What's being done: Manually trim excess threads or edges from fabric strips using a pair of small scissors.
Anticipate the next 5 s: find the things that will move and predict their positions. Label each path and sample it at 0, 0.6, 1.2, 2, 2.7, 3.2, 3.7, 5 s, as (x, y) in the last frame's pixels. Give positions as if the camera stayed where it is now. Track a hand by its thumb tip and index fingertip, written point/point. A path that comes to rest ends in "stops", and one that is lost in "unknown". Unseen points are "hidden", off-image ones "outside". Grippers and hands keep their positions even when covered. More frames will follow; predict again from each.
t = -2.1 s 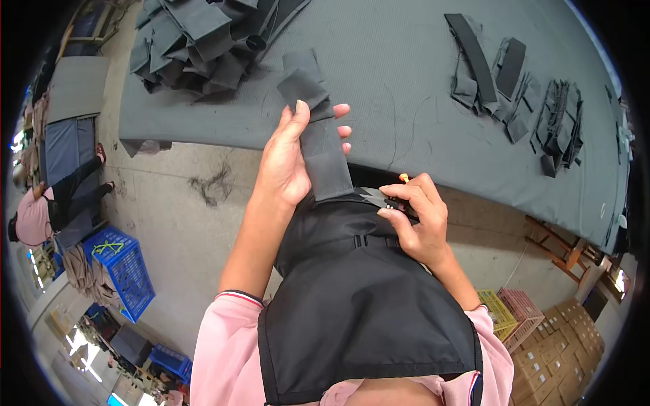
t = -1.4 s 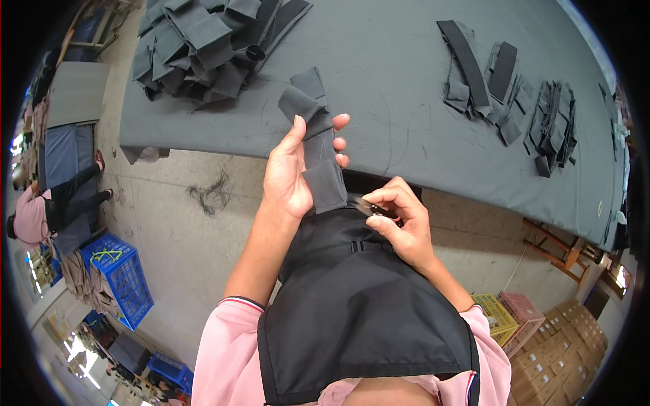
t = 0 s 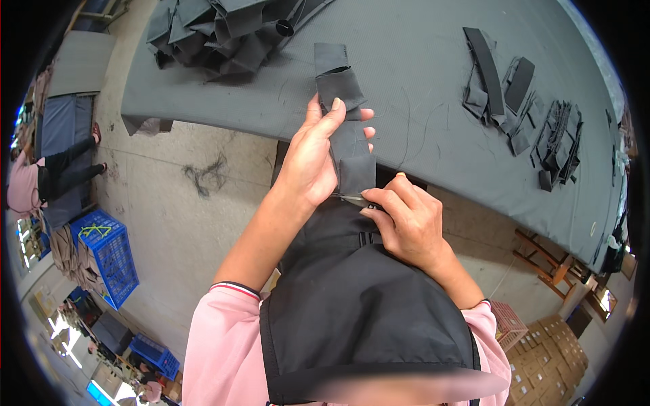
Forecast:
small black thread snips: (364, 202) (373, 213) (352, 234) (377, 197) (370, 199) (409, 176) (425, 126) (394, 177)
gray fabric strip with loops: (345, 124) (352, 126) (346, 126) (364, 143) (360, 133) (349, 142) (361, 169) (348, 176)
left hand: (335, 98)/(344, 97) (340, 99)/(353, 98) (338, 94)/(348, 94) (372, 120)/(364, 104) (359, 115)/(361, 99) (334, 111)/(349, 110) (362, 188)/(349, 144) (357, 176)/(354, 163)
right hand: (370, 211)/(374, 195) (376, 222)/(380, 206) (360, 231)/(351, 218) (388, 205)/(384, 186) (372, 205)/(376, 189) (387, 182)/(402, 161) (402, 129)/(404, 136) (390, 185)/(399, 164)

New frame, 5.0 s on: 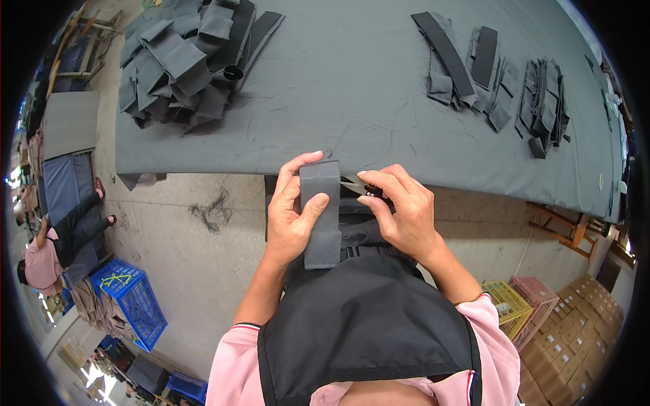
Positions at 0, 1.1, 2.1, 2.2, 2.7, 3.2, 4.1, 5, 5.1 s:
small black thread snips: (366, 189) (351, 190) (379, 180) (368, 176) (376, 185) (357, 188) (371, 198) stops
gray fabric strip with loops: (321, 198) (326, 200) (328, 179) (330, 181) (325, 182) (330, 190) stops
left hand: (329, 196)/(326, 184) (339, 205)/(333, 186) (285, 159)/(289, 147) (326, 189)/(307, 160) (327, 174)/(310, 192) (326, 174)/(308, 194) (323, 161)/(328, 170) (320, 158)/(313, 187) (320, 160)/(313, 188)
right hand: (365, 197)/(367, 176) (352, 198)/(357, 182) (350, 190)/(356, 188) (343, 188)/(353, 191) (367, 188)/(376, 170) (340, 192)/(343, 172) (368, 204)/(370, 186) stops

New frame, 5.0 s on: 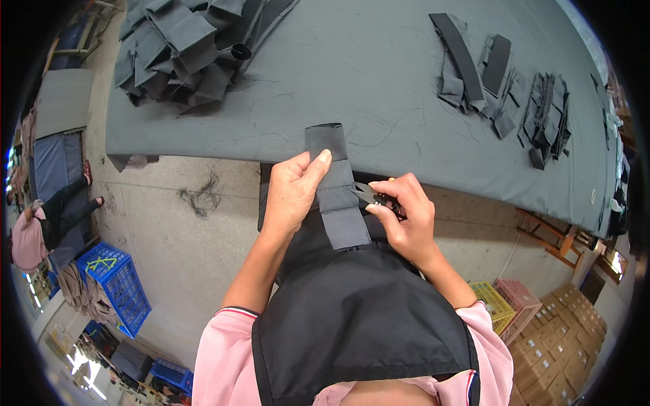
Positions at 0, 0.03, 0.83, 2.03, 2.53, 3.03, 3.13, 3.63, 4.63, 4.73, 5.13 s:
small black thread snips: (377, 198) (377, 198) (365, 197) (361, 205) (362, 208) (404, 214) (403, 201) (476, 73) (380, 130) (380, 128) (385, 120)
gray fabric strip with loops: (336, 188) (336, 188) (336, 189) (341, 191) (342, 192) (348, 192) (341, 168) (140, 2) (126, 35) stops
gray fabric strip with black band: (460, 57) (460, 57) (460, 57) (460, 57) (460, 57) (460, 57) (460, 57) (461, 46) (358, 97) (360, 99) (359, 122)
left hand: (325, 149)/(316, 179) (325, 151)/(315, 180) (327, 153)/(306, 181) (334, 158)/(307, 184) (336, 158)/(310, 185) (323, 158)/(320, 175) (308, 137)/(321, 142) (148, 29)/(140, 41) (355, 106)/(354, 74) (352, 110)/(344, 73) (337, 126)/(333, 89)
right hand: (371, 204)/(376, 185) (371, 204)/(376, 185) (376, 203)/(370, 188) (360, 210)/(366, 198) (360, 213)/(369, 200) (384, 219)/(403, 193) (376, 202)/(393, 170) (462, 66)/(475, 61) (361, 126)/(367, 101) (362, 129)/(370, 102) (384, 128)/(378, 103)

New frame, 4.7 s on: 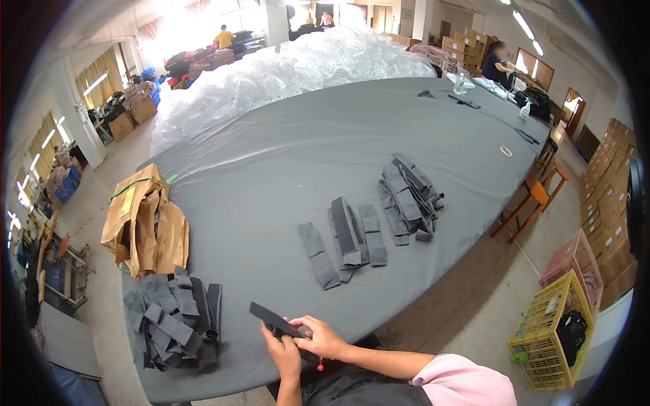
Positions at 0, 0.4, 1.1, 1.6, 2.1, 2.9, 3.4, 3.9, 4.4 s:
small black thread snips: (306, 333) (307, 326) (307, 344) (315, 348) (302, 360) (307, 378) (312, 368) (317, 351) (317, 366)
gray fabric strip with black band: (282, 328) (293, 337) (293, 361) (297, 373) (300, 374) (297, 387) (298, 385) (298, 362) (287, 360)
left hand: (285, 334)/(268, 317) (288, 346)/(271, 328) (271, 338)/(284, 352) (271, 348)/(293, 362) (276, 349)/(297, 364) (280, 358)/(302, 371) (281, 360)/(300, 369) (311, 375)/(298, 358) (305, 370)/(285, 358)
right hand: (297, 341)/(291, 323) (311, 330)/(296, 321) (300, 351)/(293, 335) (309, 352)/(301, 342) (312, 363)/(300, 354) (320, 376)/(307, 371) (320, 375)/(303, 364) (313, 357)/(310, 354) (326, 369)/(315, 359)

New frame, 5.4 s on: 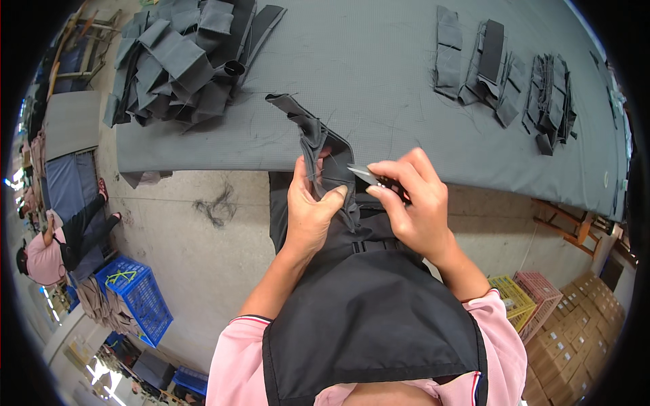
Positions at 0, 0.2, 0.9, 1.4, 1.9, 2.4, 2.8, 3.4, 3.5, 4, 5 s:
small black thread snips: (376, 180) (371, 182) (343, 236) (354, 216) (350, 213) (349, 186) (388, 182) (371, 187) (370, 187) (370, 198) (371, 204)
gray fabric strip with black band: (327, 157) (323, 154) (313, 138) (312, 141) (311, 143) (321, 144) (321, 148) (330, 156) (330, 158) (328, 158) (327, 167)
left hand: (341, 186)/(324, 150) (337, 177)/(326, 145) (291, 133)/(326, 119) (289, 141)/(325, 124) (287, 145)/(324, 125) (304, 155)/(338, 136) (296, 153)/(328, 143) (304, 155)/(337, 151) (305, 155)/(338, 152) (303, 158)/(332, 155) (317, 168)/(345, 155)
right hand: (374, 186)/(375, 171) (355, 192)/(361, 167) (354, 226)/(339, 213) (357, 223)/(362, 205) (358, 219)/(361, 205) (355, 192)/(358, 178) (383, 187)/(390, 174) (371, 195)/(379, 180) (371, 195)/(380, 180) (371, 205)/(380, 189) (367, 211)/(369, 194)

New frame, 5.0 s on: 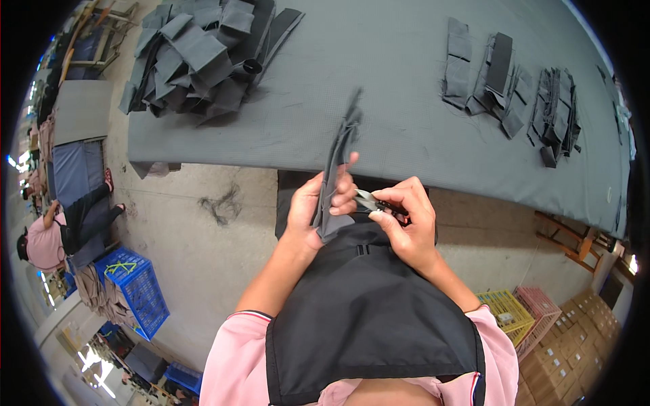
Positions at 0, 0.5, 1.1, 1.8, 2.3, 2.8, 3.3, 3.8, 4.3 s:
small black thread snips: (378, 205) (344, 201) (374, 196) (381, 174) (378, 179) (379, 185) stops
gray fabric strip with black band: (337, 167) (353, 168) (336, 165) (342, 178) (339, 184) stops
left hand: (328, 168)/(354, 157) (344, 176)/(375, 169) (328, 170)/(345, 160) (351, 180)/(348, 165) (346, 186)/(341, 167) (344, 191)/(342, 171) (346, 189)/(346, 173) stops
right hand: (373, 211)/(377, 195) (350, 204)/(352, 191) (352, 202)/(359, 167) (382, 185)/(388, 164) (383, 189)/(388, 171) (381, 193)/(385, 176) stops

